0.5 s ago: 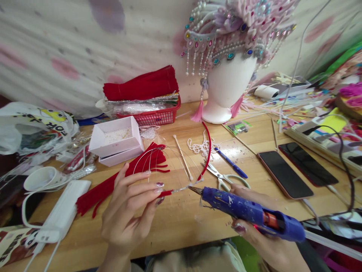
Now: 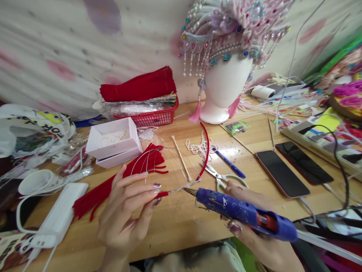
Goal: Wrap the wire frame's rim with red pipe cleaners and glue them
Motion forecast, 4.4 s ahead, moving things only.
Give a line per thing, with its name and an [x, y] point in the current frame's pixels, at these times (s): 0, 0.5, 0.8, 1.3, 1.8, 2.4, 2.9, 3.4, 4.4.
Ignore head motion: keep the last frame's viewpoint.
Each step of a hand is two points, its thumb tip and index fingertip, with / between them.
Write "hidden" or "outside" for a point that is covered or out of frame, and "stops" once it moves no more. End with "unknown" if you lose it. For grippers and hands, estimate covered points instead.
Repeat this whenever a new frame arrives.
blue hot glue gun: hidden hidden hidden hidden hidden hidden hidden [254, 148] [246, 156]
wire frame with red trim: [157, 173] [158, 173] [157, 172] [157, 172] [157, 171] [157, 171] [158, 170] [152, 174] [141, 183]
right hand: [226, 220]/[233, 223] [227, 214]/[234, 222] [222, 218]/[234, 221] [220, 217]/[236, 222] [224, 214]/[235, 222] [223, 209]/[238, 219] [223, 208]/[239, 218] [242, 146]/[241, 154] [198, 129]/[201, 124]

